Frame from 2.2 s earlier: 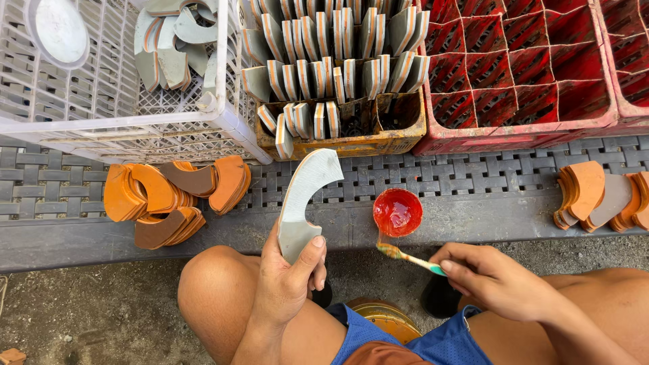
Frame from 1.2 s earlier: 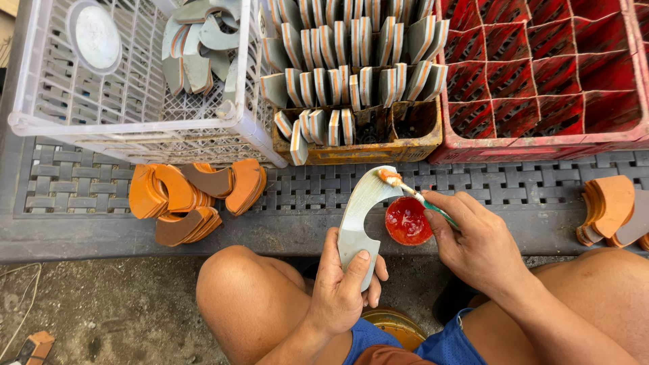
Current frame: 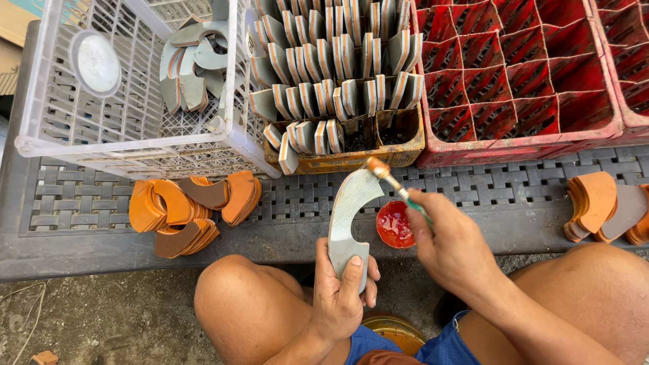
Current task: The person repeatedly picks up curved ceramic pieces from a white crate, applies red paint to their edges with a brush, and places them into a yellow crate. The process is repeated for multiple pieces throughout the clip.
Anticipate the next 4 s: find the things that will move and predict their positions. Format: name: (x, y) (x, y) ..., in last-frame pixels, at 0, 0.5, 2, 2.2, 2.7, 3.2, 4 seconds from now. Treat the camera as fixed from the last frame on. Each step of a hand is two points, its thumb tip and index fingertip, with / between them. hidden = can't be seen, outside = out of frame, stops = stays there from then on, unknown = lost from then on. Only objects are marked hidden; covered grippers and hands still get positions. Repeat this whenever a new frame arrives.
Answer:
green and white toothbrush: (404, 195) (425, 191) (393, 243) (416, 204) (393, 208) (468, 204) (430, 241)
curved grey layered piece: (342, 223) (343, 225) (352, 232) (347, 229) (342, 225) (362, 233) (373, 248)
left hand: (356, 256)/(356, 250) (355, 257)/(355, 250) (361, 260)/(363, 251) (357, 260)/(358, 250) (356, 260)/(353, 245) (344, 264)/(341, 234) (344, 265)/(352, 240)
right hand: (410, 217)/(412, 196) (430, 209)/(432, 187) (418, 262)/(401, 237) (428, 224)/(426, 202) (404, 230)/(402, 206) (469, 215)/(472, 195) (452, 257)/(439, 236)

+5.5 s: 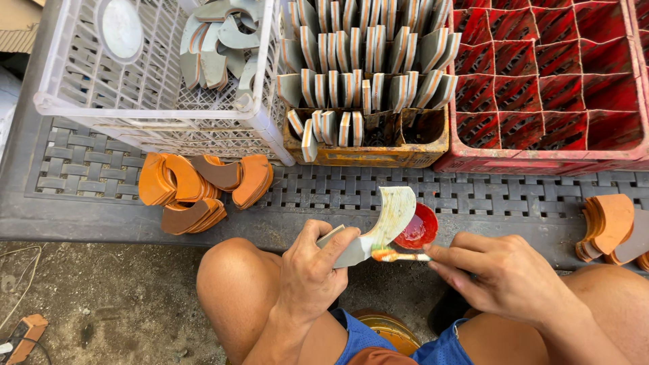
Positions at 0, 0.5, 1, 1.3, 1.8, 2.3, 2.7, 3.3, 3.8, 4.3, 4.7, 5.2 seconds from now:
green and white toothbrush: (423, 258) (424, 249) (415, 245) (425, 248) (416, 246) (446, 214) (453, 211) (609, 165) (593, 168) (575, 169) (561, 177) (543, 179)
curved grey layered piece: (377, 236) (375, 233) (379, 234) (375, 232) (375, 232) (382, 242) (385, 248) (345, 210) (382, 132) (393, 104) (390, 122) (395, 114)
left hand: (341, 256)/(353, 227) (338, 255)/(349, 225) (340, 255)/(352, 227) (339, 254)/(349, 226) (337, 255)/(350, 226) (341, 259)/(356, 236) (343, 265)/(362, 242) (345, 240)/(330, 235) (388, 147)/(369, 149) (406, 108)/(389, 119) (406, 136)/(387, 135) (411, 116)/(387, 116)
right hand: (445, 273)/(432, 254) (435, 264)/(427, 246) (434, 261)/(423, 238) (438, 261)/(430, 242) (433, 259)/(426, 242) (457, 230)/(455, 213) (463, 223)/(463, 208) (599, 175)/(615, 162) (587, 177)/(600, 159) (572, 182)/(582, 162) (560, 189)/(569, 167) (542, 194)/(550, 171)

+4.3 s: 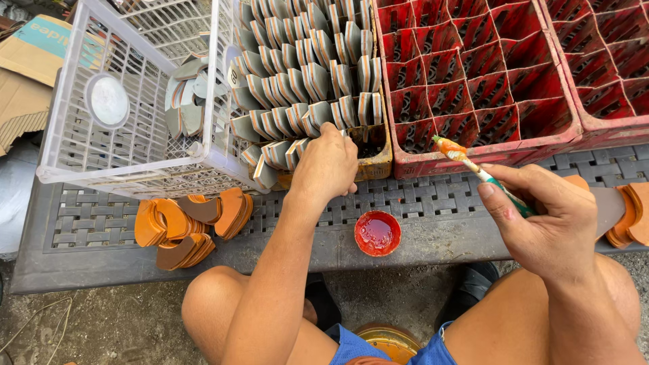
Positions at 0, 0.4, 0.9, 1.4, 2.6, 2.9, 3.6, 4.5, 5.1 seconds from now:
green and white toothbrush: (484, 175) (473, 184) (459, 188) (462, 188) (441, 202) (420, 220) (393, 242) (396, 283) (417, 218)
curved grey layered piece: (343, 136) (343, 152) (345, 144) (347, 158) stops
curved grey layered piece: hidden hidden hidden hidden hidden (175, 88) (260, 213) (269, 221) (302, 219)
left hand: (346, 139)/(337, 150) (350, 163)/(336, 164) (351, 145)/(335, 147) (316, 171)/(307, 169) (229, 138)/(200, 107) (159, 103)/(149, 85) (272, 255)/(274, 235) (281, 256)/(285, 237) (309, 247)/(314, 231)
right hand: (484, 187)/(489, 169) (474, 195)/(477, 175) (461, 200)/(464, 179) (464, 200)/(467, 180) (448, 207)/(449, 190) (426, 230)/(426, 214) (413, 264)/(406, 251) (405, 295)/(401, 282) (426, 238)/(417, 224)

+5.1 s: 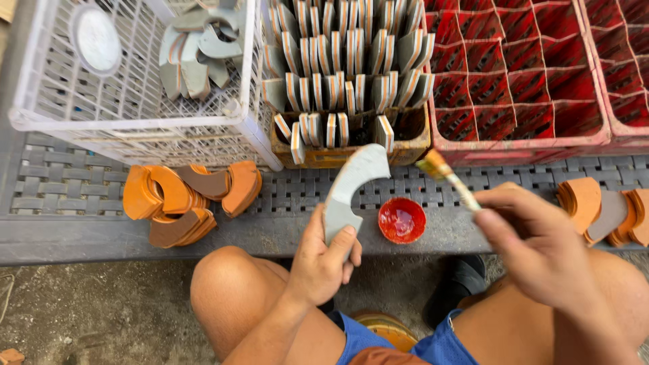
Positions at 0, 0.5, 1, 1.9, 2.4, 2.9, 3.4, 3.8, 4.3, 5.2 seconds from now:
green and white toothbrush: (472, 202) (409, 208) (407, 215) (402, 210) (419, 196) (441, 191) (417, 228) (432, 220) (442, 186) (470, 201)
curved grey layered piece: (340, 198) (365, 211) (361, 208) (357, 208) (357, 208) (353, 206) (365, 215) (367, 214) (361, 212) (383, 234)
left hand: (349, 228)/(351, 211) (375, 245)/(377, 229) (375, 246)/(374, 230) (374, 246)/(372, 237) (372, 245)/(370, 235) (370, 243)/(369, 231) (373, 250)/(375, 232) (376, 247)/(378, 227) (374, 250)/(375, 224) (363, 253)/(365, 226)
right hand: (482, 223)/(470, 208) (422, 229)/(413, 205) (421, 232)/(414, 208) (412, 228)/(416, 202) (422, 219)/(427, 194) (439, 207)/(447, 187) (436, 243)/(418, 222) (447, 236)/(437, 215) (446, 209)/(450, 187) (477, 219)/(474, 199)

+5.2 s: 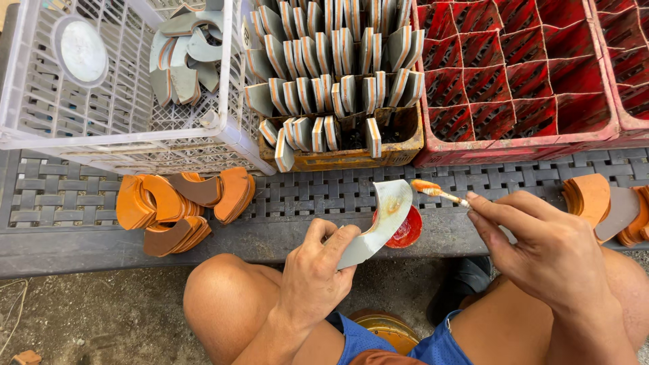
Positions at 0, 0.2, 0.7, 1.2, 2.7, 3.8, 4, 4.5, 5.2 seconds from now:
green and white toothbrush: (464, 203) (434, 237) (464, 212) (452, 230) (406, 261) (435, 215) (426, 240) (519, 178) (502, 192)
curved grey layered piece: (374, 237) (381, 244) (387, 255) (387, 255) (371, 231) (364, 229) (367, 233) (322, 205) (329, 136)
left hand: (354, 256)/(355, 230) (353, 265)/(360, 235) (351, 269)/(362, 247) (348, 270)/(362, 246) (339, 255)/(342, 231) (332, 255)/(337, 229) (330, 259)/(340, 232) (317, 235)/(292, 214) (342, 157)/(317, 140)
right hand: (471, 222)/(469, 201) (456, 255)/(445, 232) (478, 228)/(476, 211) (471, 235)/(461, 212) (420, 274)/(412, 253) (442, 230)/(443, 213) (441, 247)/(434, 226) (515, 187)/(525, 166) (506, 206)/(508, 183)

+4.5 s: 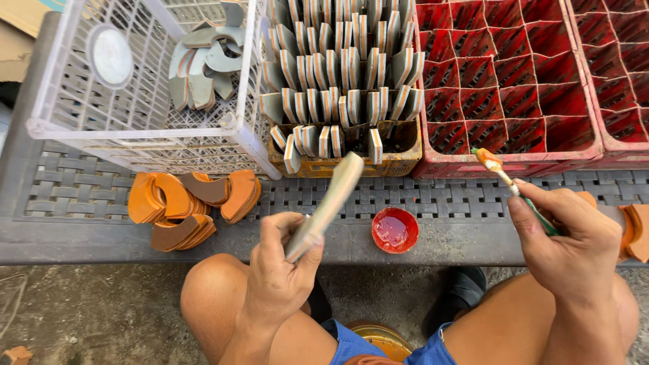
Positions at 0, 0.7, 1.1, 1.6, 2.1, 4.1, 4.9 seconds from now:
green and white toothbrush: (515, 190) (499, 203) (495, 209) (489, 212) (484, 214) hidden (412, 231)
curved grey layered piece: (327, 210) (341, 146) (348, 137) hidden hidden (344, 140) (344, 140)
curved grey layered piece: hidden hidden hidden hidden hidden (249, 65) (289, 217)
left hand: (322, 235)/(299, 214) (348, 164)/(325, 147) (351, 162)/(346, 139) (354, 167)/(352, 141) (339, 141)/(339, 129) (240, 80)/(233, 73) (294, 250)/(257, 173)
right hand: (511, 199)/(521, 179) (502, 217)/(504, 194) (498, 221)/(499, 199) (493, 226)/(492, 203) (488, 227)/(488, 205) unknown

